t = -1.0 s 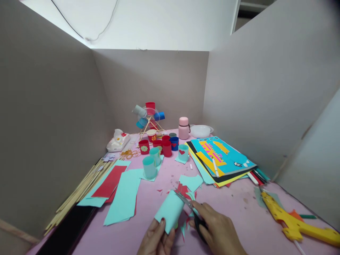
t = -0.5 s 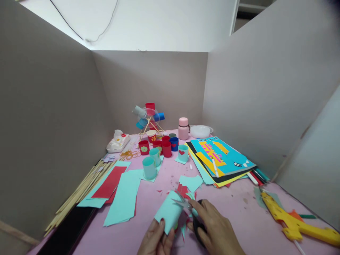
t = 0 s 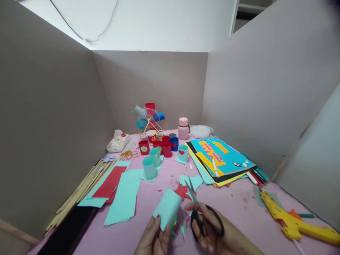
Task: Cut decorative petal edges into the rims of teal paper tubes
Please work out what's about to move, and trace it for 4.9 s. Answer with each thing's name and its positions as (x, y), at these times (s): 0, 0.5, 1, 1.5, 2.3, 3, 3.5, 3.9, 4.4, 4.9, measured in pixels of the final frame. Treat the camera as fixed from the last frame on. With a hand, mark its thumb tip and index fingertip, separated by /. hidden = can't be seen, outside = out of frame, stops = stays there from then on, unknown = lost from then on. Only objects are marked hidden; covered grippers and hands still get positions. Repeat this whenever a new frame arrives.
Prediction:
black-handled scissors: (197, 204) (197, 204) (202, 207) (200, 226) (193, 209) (195, 206) (200, 203) (201, 195) (201, 194) (206, 199)
teal paper tube with flower: hidden (155, 193) (163, 187) (163, 187) (163, 187) (163, 187) (163, 187) (163, 187) (165, 187) (184, 199)
right hand: (199, 201)/(186, 211) (196, 202)/(189, 208) (213, 215)/(190, 222) (223, 246)/outside (205, 219)/(192, 199) (212, 216)/(194, 198) (213, 212)/(199, 197) (210, 210)/(200, 194) (196, 206)/(196, 195) (201, 201)/(194, 192)

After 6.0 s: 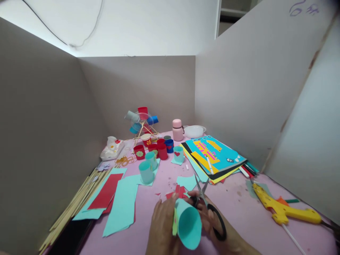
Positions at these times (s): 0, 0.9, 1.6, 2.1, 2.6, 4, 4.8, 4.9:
black-handled scissors: (204, 200) (205, 197) (220, 193) (193, 184) (160, 158) (181, 186) (165, 247) (163, 252)
teal paper tube with flower: (187, 223) (197, 213) (178, 198) (180, 195) (159, 167) (163, 167) stops
teal paper tube with flower and paper base: (147, 172) (147, 172) (147, 172) (147, 172) (147, 172) (142, 169) (121, 218) (118, 225)
teal paper tube with flower and paper base: (151, 160) (151, 160) (151, 160) (151, 160) (151, 160) (148, 161) (148, 199) (145, 203)
left hand: (180, 223)/(175, 199) (188, 236)/(180, 197) (169, 208)/(174, 197) (163, 208)/(174, 198) (166, 202)/(176, 195) (146, 166)/(143, 161) (121, 224)/(121, 222) (118, 232)/(118, 230)
right hand: (210, 212)/(192, 194) (209, 200)/(191, 208) (201, 200)/(206, 188) (184, 195)/(184, 183) (158, 161)/(159, 156) (182, 196)/(177, 188) outside outside

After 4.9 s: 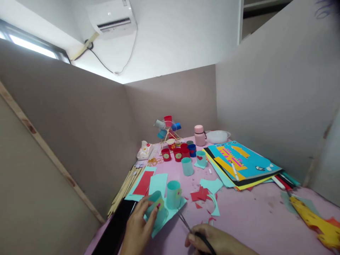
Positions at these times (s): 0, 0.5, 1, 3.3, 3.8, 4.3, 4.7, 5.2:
black-handled scissors: (191, 231) (183, 244) (179, 241) (213, 209) (209, 210) (210, 215) (208, 211) (216, 193)
teal paper tube with flower and paper base: (156, 205) (156, 220) (156, 222) hidden (157, 231) (157, 231) (166, 217) (199, 203)
teal paper tube with flower and paper base: (174, 194) (174, 205) (174, 205) (181, 217) (166, 166) stops
left hand: (158, 208)/(157, 208) (157, 223)/(158, 224) (157, 225)/(159, 225) (177, 235)/(178, 217) (165, 167)/(165, 165) (159, 185)/(160, 176) (158, 206)/(164, 207) (192, 199)/(191, 195)
right hand: (187, 238)/(187, 252) (177, 249)/outside (174, 245)/outside (216, 214)/(205, 223) (209, 213)/(202, 222) (207, 217)/(202, 227) (205, 217)/(199, 218) (209, 206)/(204, 190)

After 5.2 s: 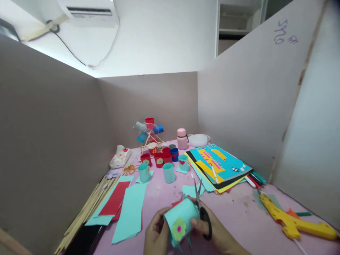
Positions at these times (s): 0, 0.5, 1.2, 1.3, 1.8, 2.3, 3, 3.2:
black-handled scissors: (199, 203) (196, 204) (190, 216) (190, 217) (193, 220) stops
teal paper tube with flower and paper base: (181, 220) (170, 225) (165, 219) stops
left hand: (174, 214)/(172, 208) (173, 221)/(171, 210) (164, 221)/(166, 214) (165, 223)/(166, 214) (165, 221)/(166, 210) (165, 220)/(167, 210) (164, 224)/(167, 208) (164, 224)/(166, 207)
right hand: (192, 221)/(186, 201) (191, 217)/(185, 203) (192, 234)/(187, 214) (192, 234)/(187, 214) (193, 232)/(191, 224) (194, 232)/(188, 216) (191, 232)/(189, 227) (190, 234)/(193, 233)

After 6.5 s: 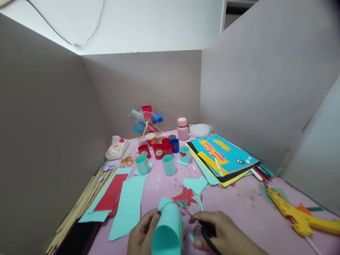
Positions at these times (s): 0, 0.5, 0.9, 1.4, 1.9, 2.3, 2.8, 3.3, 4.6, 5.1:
black-handled scissors: (196, 221) (194, 221) (195, 219) (196, 227) (195, 228) (192, 225) (191, 226) (191, 227) (193, 228) (196, 232)
teal paper tube with flower and paper base: (168, 228) (172, 229) (168, 229) (168, 233) (163, 232) (165, 228) (167, 229) (165, 229) (168, 230) (168, 239)
left hand: (163, 213)/(165, 213) (163, 215)/(167, 210) (161, 213)/(164, 209) (168, 216)/(170, 214) (160, 213)/(161, 211) (157, 211)/(158, 209) (155, 214)/(159, 212) (163, 225)/(156, 212) (162, 213)/(162, 212) (167, 215)/(167, 215)
right hand: (195, 250)/(193, 236) (191, 252)/(200, 243) (194, 246)/(193, 235) outside/(203, 249) outside/(200, 248) outside/(187, 241) outside/(187, 245) outside/(201, 250) outside/(203, 253) outside

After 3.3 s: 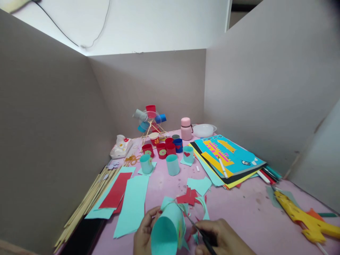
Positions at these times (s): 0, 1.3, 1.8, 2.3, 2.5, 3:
teal paper tube with flower and paper base: (169, 228) (172, 229) (173, 238) (169, 234) (169, 232) (169, 231)
left hand: (168, 224)/(161, 211) (167, 212)/(166, 211) (171, 214)/(172, 214) (165, 211)/(167, 206) (165, 210)/(166, 207) (164, 212)/(164, 223)
right hand: outside/(206, 250) outside/(208, 254) outside outside outside/(205, 251) outside/(199, 249)

